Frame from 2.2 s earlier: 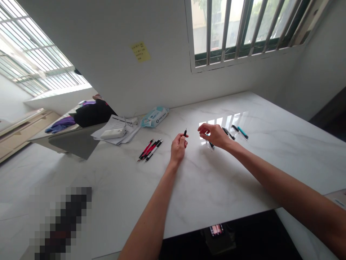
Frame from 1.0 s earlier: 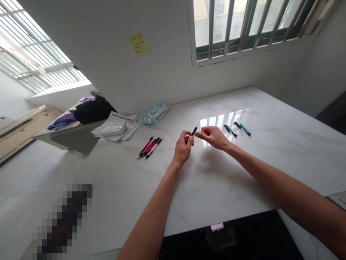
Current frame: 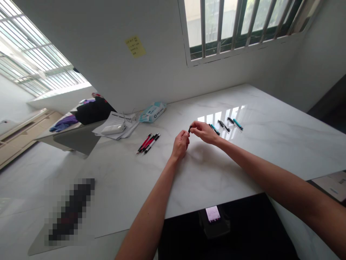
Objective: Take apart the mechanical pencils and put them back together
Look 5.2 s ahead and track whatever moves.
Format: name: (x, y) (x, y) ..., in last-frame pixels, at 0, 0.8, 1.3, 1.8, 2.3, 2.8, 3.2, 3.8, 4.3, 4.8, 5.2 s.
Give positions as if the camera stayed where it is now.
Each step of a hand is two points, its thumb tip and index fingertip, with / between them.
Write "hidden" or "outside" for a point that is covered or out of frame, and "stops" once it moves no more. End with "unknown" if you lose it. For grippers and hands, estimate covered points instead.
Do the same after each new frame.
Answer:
black pencil grip: (190, 129) (190, 128) (190, 128) (189, 127) (189, 126) (188, 126) (189, 120) (195, 112) (201, 113) (193, 120) (191, 123)
thin inner lead tube: hidden hidden hidden hidden hidden hidden (189, 127) (191, 127) (188, 127) (182, 128) (181, 129)
left hand: (189, 131)/(188, 138) (188, 130)/(187, 139) (188, 129)/(186, 138) (188, 128)/(188, 137) (189, 128)/(189, 137) (185, 126)/(189, 138) (186, 126)/(191, 137) (191, 128)/(194, 140) (190, 130)/(192, 128) (193, 130)/(191, 133) (193, 131)/(192, 132)
right hand: (190, 129)/(193, 132) (188, 131)/(186, 126) (188, 133)/(186, 125) (188, 132)/(187, 124) (189, 131)/(187, 123) (189, 132)/(187, 123) (190, 128)/(188, 116) (194, 119)/(193, 106) (198, 120)/(198, 109) (192, 128)/(190, 117) (191, 129)/(188, 120)

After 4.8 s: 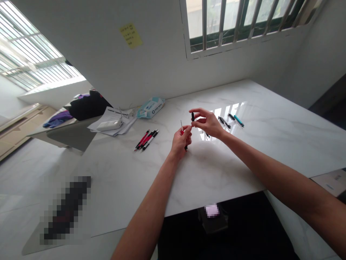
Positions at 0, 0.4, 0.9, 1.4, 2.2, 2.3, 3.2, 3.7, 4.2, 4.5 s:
black pencil grip: (192, 116) (191, 119) (190, 119) (191, 119) (188, 121) (188, 121) (192, 122) (194, 121) (194, 126) (194, 128)
left hand: (193, 126)/(191, 129) (193, 127)/(191, 128) (192, 127)/(191, 129) (192, 127)/(191, 129) (191, 127)/(189, 129) (191, 127)/(189, 130) (183, 125)/(188, 128) (179, 122)/(185, 128) (175, 121)/(185, 127) (178, 121)/(185, 128)
right hand: (192, 124)/(189, 113) (190, 126)/(187, 116) (191, 124)/(188, 116) (191, 124)/(190, 117) (191, 128)/(184, 116) (191, 128)/(184, 114) (193, 126)/(188, 121) (196, 126)/(190, 118) (197, 131)/(190, 117) (196, 133)/(188, 118)

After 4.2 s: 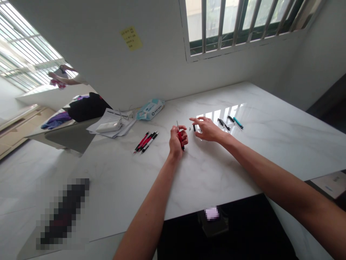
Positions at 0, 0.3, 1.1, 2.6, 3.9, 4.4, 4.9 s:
thin inner lead tube: (178, 125) (178, 125) (182, 124) (186, 131) (198, 133) (202, 135) (210, 129)
left hand: (175, 123)/(184, 130) (177, 124)/(185, 130) (184, 126)/(184, 136) (186, 127)/(185, 129) (188, 136)/(189, 136) stops
right hand: (196, 133)/(189, 119) (196, 135)/(188, 120) (188, 129)/(185, 128) (187, 132)/(187, 133) (193, 126)/(191, 126) (199, 128)/(194, 127) (207, 119)/(202, 119)

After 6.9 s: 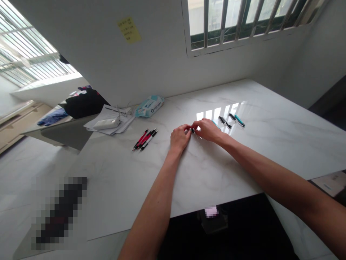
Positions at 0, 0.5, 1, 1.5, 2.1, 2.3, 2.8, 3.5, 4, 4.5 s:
red pencil barrel: (186, 131) (184, 132) (186, 121) (191, 118) (194, 117) (196, 111) stops
left hand: (190, 131)/(193, 128) (181, 119)/(187, 117) (177, 118)/(180, 115) (184, 119)/(182, 118) (190, 123)/(189, 122) (186, 128)/(185, 123) (180, 128)/(178, 120) (180, 130)/(177, 121) (182, 128)/(179, 120) (178, 125)/(173, 120)
right hand: (197, 130)/(192, 130) (188, 133)/(189, 132) (192, 125)/(192, 123) (195, 117)/(196, 116) (197, 113)/(198, 112) (199, 114)/(201, 113) (198, 116)/(202, 115) (198, 116)/(201, 116) (197, 116)/(200, 114) (198, 116)/(197, 111)

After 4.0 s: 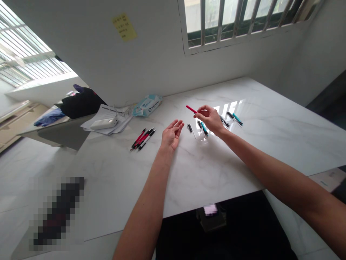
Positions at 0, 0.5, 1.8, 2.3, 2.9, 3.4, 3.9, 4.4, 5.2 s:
left hand: (180, 127)/(176, 119) (175, 124)/(171, 119) (176, 121)/(173, 123) (178, 119)/(177, 120) (176, 122)/(177, 121) (175, 123)/(176, 123) (176, 123)/(176, 123) (177, 123)/(178, 123) (180, 123)/(181, 123)

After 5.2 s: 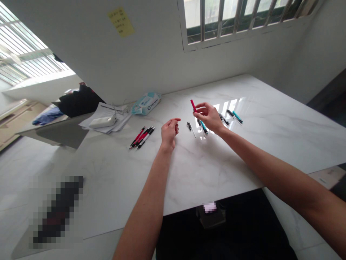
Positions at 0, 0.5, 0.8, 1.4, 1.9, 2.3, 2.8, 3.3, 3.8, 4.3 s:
red pencil barrel: (194, 107) (194, 107) (193, 107) (193, 107) (193, 107) (193, 107) (193, 107) (193, 118) (195, 124) (192, 126)
left hand: (179, 122)/(180, 121) (180, 122)/(181, 121) (180, 123)/(182, 121) (180, 123)/(182, 121) (181, 123)/(183, 120) (181, 123)/(183, 121) (180, 122)/(182, 121) (183, 121)/(185, 121) (189, 131)/(190, 130) (190, 132)/(191, 132)
right hand: (193, 113)/(195, 109) (193, 114)/(195, 109) (193, 114)/(195, 109) (193, 114)/(195, 109) (193, 114)/(195, 109) (193, 114)/(195, 110) (193, 114)/(195, 110) (195, 123)/(192, 119) (196, 127)/(193, 127) (193, 129)/(193, 128)

